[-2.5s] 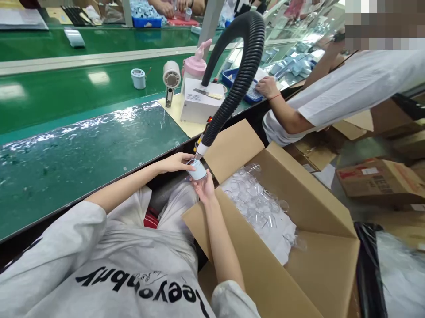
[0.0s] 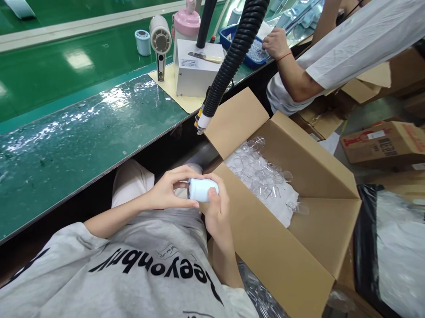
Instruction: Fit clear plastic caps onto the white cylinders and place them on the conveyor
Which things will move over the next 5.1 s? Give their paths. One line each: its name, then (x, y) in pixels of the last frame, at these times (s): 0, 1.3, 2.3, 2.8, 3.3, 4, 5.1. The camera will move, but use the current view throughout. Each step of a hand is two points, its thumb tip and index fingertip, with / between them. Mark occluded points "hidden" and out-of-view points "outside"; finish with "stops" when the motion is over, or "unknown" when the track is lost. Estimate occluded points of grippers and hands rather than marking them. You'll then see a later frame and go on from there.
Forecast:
white cylinder with wires: (203, 190) (197, 192) (132, 186) (118, 190) (133, 189) (146, 195) (152, 189)
clear plastic cap: hidden hidden hidden hidden (248, 154) (166, 179) (160, 187)
left hand: (200, 209)/(208, 181) (196, 212)/(204, 183) (127, 179)/(131, 182) (113, 180)/(123, 177) (131, 175)/(137, 181) (153, 189)/(154, 189) (154, 202)/(160, 175)
right hand: (211, 185)/(201, 178) (199, 199)/(196, 182) (242, 168)/(244, 168) (236, 162)/(238, 158) (241, 150)/(244, 153) (165, 187)/(157, 179) (160, 198)/(162, 177)

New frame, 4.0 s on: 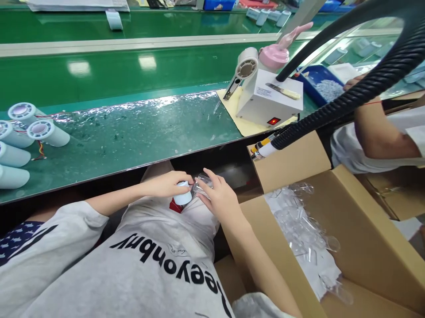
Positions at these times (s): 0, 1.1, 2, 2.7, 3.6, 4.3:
white cylinder with wires: (183, 193) (192, 191) (194, 199) stops
clear plastic cap: (202, 185) (202, 193) (204, 201) (200, 202) stops
left hand: (191, 191)/(191, 190) (190, 203)/(201, 180) (187, 217)/(207, 187) (185, 218)/(206, 188) (188, 217)/(204, 193) (183, 215)/(203, 184)
right hand: (198, 193)/(194, 183) (201, 202)/(208, 184) (200, 212)/(205, 192) (208, 198)/(205, 195) (209, 187)/(190, 213) (198, 216)/(197, 195)

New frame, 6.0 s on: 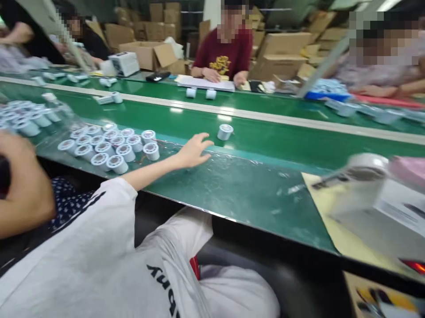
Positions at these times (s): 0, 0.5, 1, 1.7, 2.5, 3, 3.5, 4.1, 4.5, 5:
white cylinder with wires: (151, 151) (151, 152) (185, 192) (229, 262) (236, 277) (236, 282) (235, 284) (236, 288) (233, 288) (239, 285)
clear plastic cap: hidden hidden hidden (250, 288) (254, 302) (252, 302) (249, 303) (247, 301) (241, 300) (244, 298)
left hand: (206, 153)/(210, 143) (141, 155)/(153, 161) (190, 181)/(188, 196) (227, 288)/(243, 263) (226, 294)/(254, 271) (221, 302)/(258, 281) (220, 304)/(259, 281) (218, 306)/(259, 286) (214, 306)/(257, 289) (223, 299)/(259, 272)

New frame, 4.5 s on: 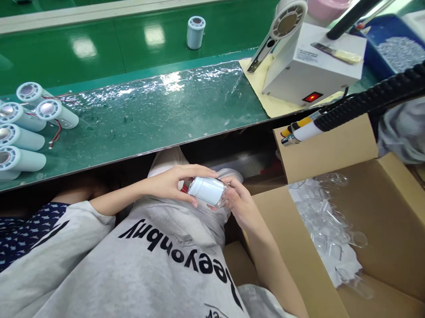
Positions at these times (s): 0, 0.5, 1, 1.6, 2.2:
white cylinder with wires: (207, 190) (211, 185) (261, 154) (248, 183) (238, 191)
clear plastic cap: (214, 193) (218, 190) (261, 160) (254, 188) (244, 194)
left hand: (198, 210)/(222, 178) (203, 202)/(222, 166) (264, 160)/(271, 137) (235, 199)/(262, 172) (233, 208)/(243, 174)
right hand: (227, 186)/(218, 186) (229, 173)/(215, 183) (272, 151)/(254, 152) (269, 165)/(244, 183) (236, 216)/(254, 191)

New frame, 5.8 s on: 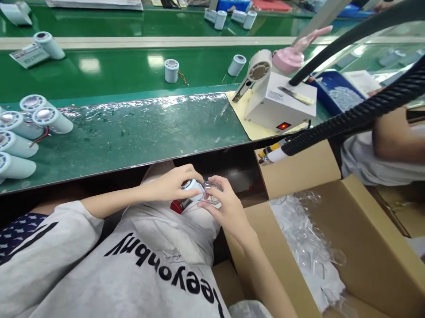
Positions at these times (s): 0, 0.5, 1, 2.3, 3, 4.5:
white cylinder with wires: (193, 189) (199, 192) (201, 195) (228, 196) (222, 202) (218, 205)
clear plastic cap: (211, 193) (208, 195) (215, 202) (238, 202) (228, 206) (221, 208)
left hand: (200, 193)/(204, 186) (197, 208)/(210, 184) (197, 213)/(213, 181) (217, 210)/(239, 185) (212, 220)/(236, 194) (208, 216)/(229, 188)
right hand: (202, 195)/(201, 197) (210, 193)/(209, 196) (206, 210)/(211, 194) (228, 211)/(236, 195) (241, 209)/(231, 197) (223, 220)/(221, 197)

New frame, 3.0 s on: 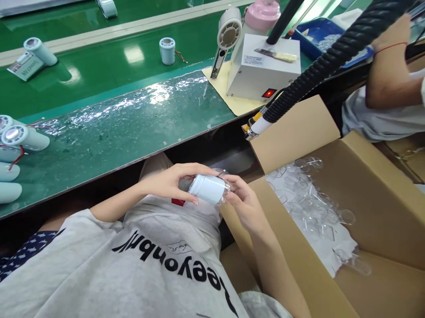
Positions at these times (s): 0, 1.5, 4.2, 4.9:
white cylinder with wires: (208, 188) (206, 191) (157, 55) (157, 55)
clear plastic cap: (216, 191) (210, 194) (157, 59) (157, 59)
white cylinder with wires: hidden hidden (113, 139) (191, 178)
clear plastic cap: hidden hidden (247, 192) (208, 183)
left hand: (201, 208)/(221, 177) (196, 204)/(215, 172) (116, 151)/(123, 137) (198, 194)/(202, 167)
right hand: (225, 191)/(219, 180) (212, 206)/(209, 183) (251, 185)/(238, 182) (202, 182)/(204, 191)

